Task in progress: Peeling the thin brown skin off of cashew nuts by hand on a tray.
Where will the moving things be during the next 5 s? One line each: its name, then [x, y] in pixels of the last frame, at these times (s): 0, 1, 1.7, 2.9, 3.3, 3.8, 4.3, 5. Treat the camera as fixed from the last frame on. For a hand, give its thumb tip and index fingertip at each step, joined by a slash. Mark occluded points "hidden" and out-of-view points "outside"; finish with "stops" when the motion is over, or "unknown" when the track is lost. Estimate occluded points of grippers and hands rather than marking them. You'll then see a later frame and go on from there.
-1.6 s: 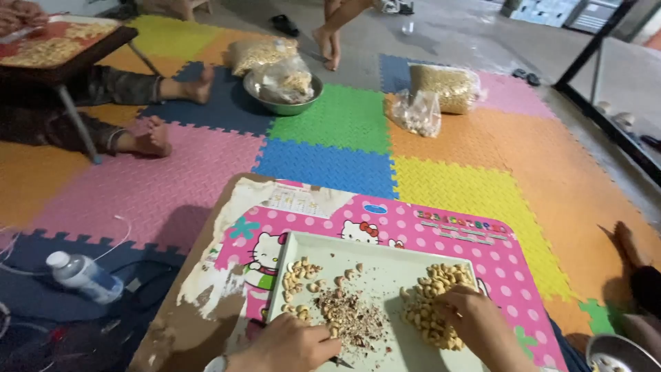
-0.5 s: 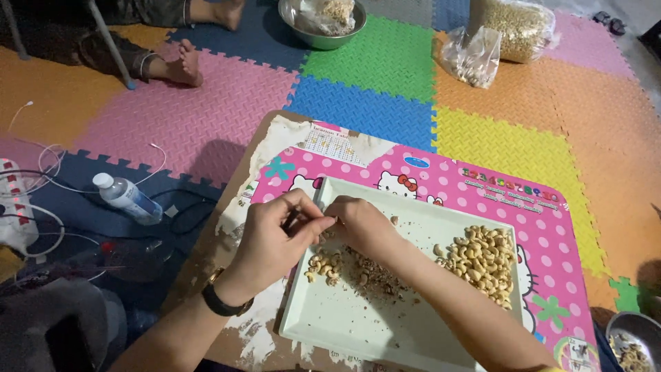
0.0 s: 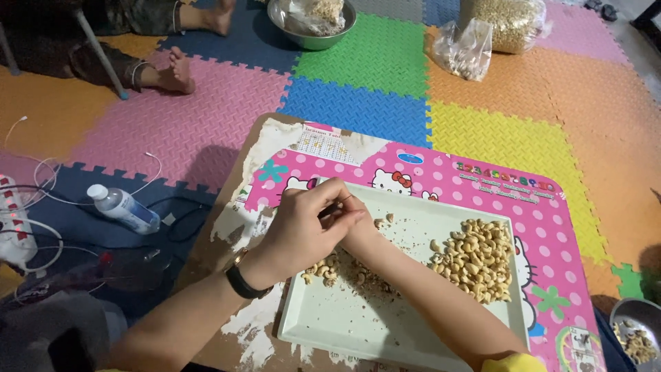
left hand: [358, 214]/[353, 212] [360, 258]/[379, 235] [360, 260]/[383, 239] [363, 262]/[388, 241] [361, 263]/[386, 236] [364, 263]/[388, 241] [355, 259]/[387, 242] [353, 259]/[383, 243]
right hand: [328, 213]/[326, 206] [384, 255]/[378, 245] [389, 254]/[381, 238] [387, 262]/[379, 245] [387, 264]/[382, 250] [384, 265]/[382, 252] stops

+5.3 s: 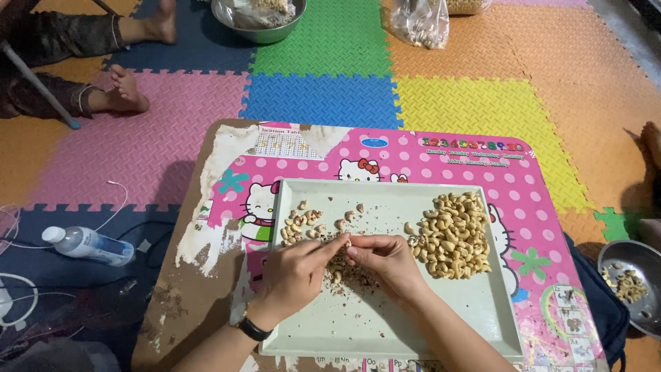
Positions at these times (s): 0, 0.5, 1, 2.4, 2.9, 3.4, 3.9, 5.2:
left hand: [323, 255]/[347, 232] [316, 255]/[347, 234] [328, 258]/[350, 234] [329, 257]/[356, 239] [329, 254]/[349, 228] [331, 256]/[351, 227] [320, 252]/[350, 231] [331, 247]/[331, 254]

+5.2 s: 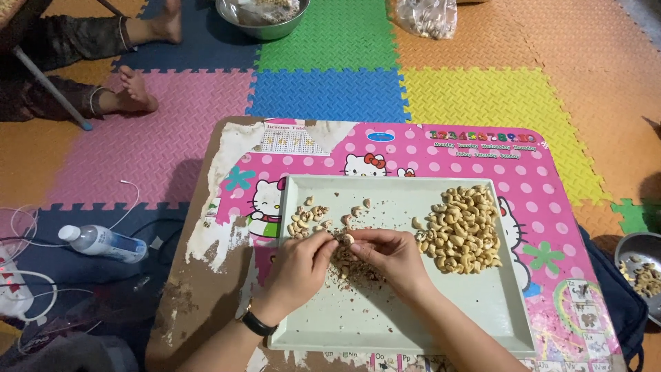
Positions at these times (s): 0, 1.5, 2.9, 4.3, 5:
cashew nut: [347, 240] [359, 231] [360, 234] [352, 240] [350, 242]
left hand: [333, 245]/[333, 251] [343, 258]/[342, 251] [332, 248]/[357, 230] [334, 252]/[355, 229] [324, 247]/[353, 231]
right hand: [354, 251]/[350, 235] [360, 241]/[351, 233] [366, 242]/[362, 231] [355, 251]/[355, 236] [355, 255]/[354, 235]

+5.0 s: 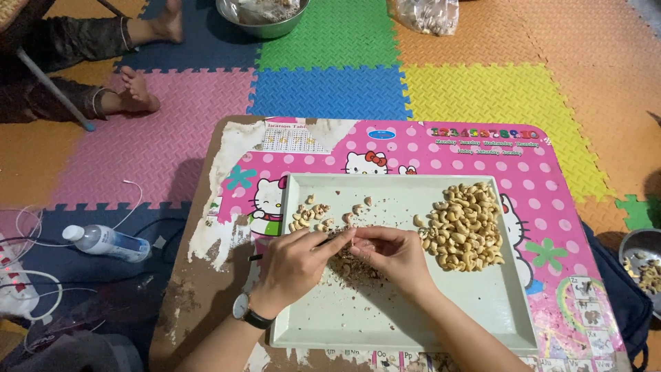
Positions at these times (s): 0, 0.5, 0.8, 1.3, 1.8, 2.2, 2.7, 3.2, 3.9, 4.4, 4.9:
small black-handled peeling knife: [325, 242] [329, 244] [328, 241] [337, 246] [325, 241] [336, 246] stops

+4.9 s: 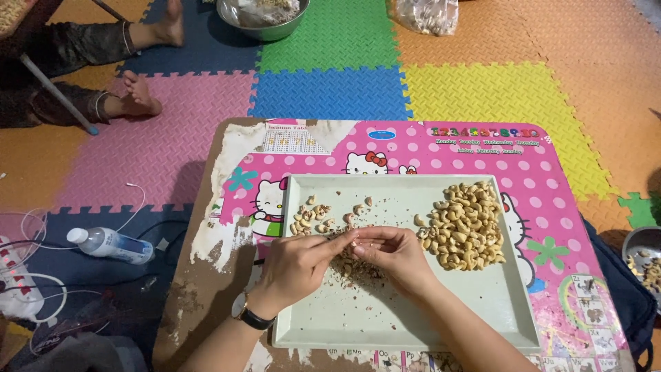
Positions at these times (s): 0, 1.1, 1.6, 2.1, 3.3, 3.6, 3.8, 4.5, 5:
small black-handled peeling knife: [336, 247] [338, 247] [338, 244] [336, 245] [334, 245] [327, 247] [320, 247] [315, 246] [292, 234]
left hand: [329, 251]/[357, 232] [328, 255]/[357, 232] [335, 250]/[356, 224] [330, 247]/[355, 227] [327, 246]/[353, 230] [338, 249]/[344, 223] [333, 247]/[327, 247] [327, 242]/[326, 243] [308, 232]/[318, 221]
right hand: [359, 254]/[356, 236] [364, 244]/[356, 233] [368, 239]/[362, 225] [368, 241]/[362, 232] [367, 241]/[362, 233] [367, 238]/[360, 231] [365, 238]/[357, 237] [446, 230]/[450, 220] [375, 256]/[344, 234]

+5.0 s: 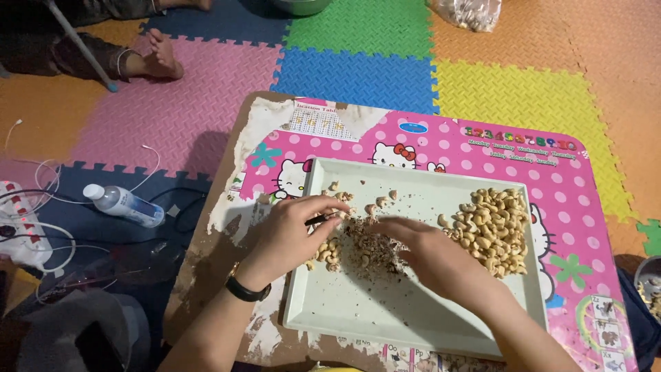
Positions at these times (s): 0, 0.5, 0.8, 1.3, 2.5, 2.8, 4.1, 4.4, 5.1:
small black-handled peeling knife: [318, 219] [309, 214] [305, 212] [351, 232] [357, 238] [358, 240] [357, 242] [348, 235] [356, 241]
left hand: [335, 219]/[346, 209] [331, 207]/[337, 195] [323, 200]/[331, 211] [353, 230]/[370, 207] [346, 244]/[373, 218] [350, 244]/[373, 220] [344, 249]/[376, 228] [349, 242]/[375, 226] [353, 237]/[374, 229]
right hand: [400, 252]/[370, 225] [341, 203]/[338, 197] [352, 208]/[347, 199] [378, 237]/[371, 218] [378, 239]/[373, 229] [377, 242]/[370, 225] [377, 247]/[373, 231] stops

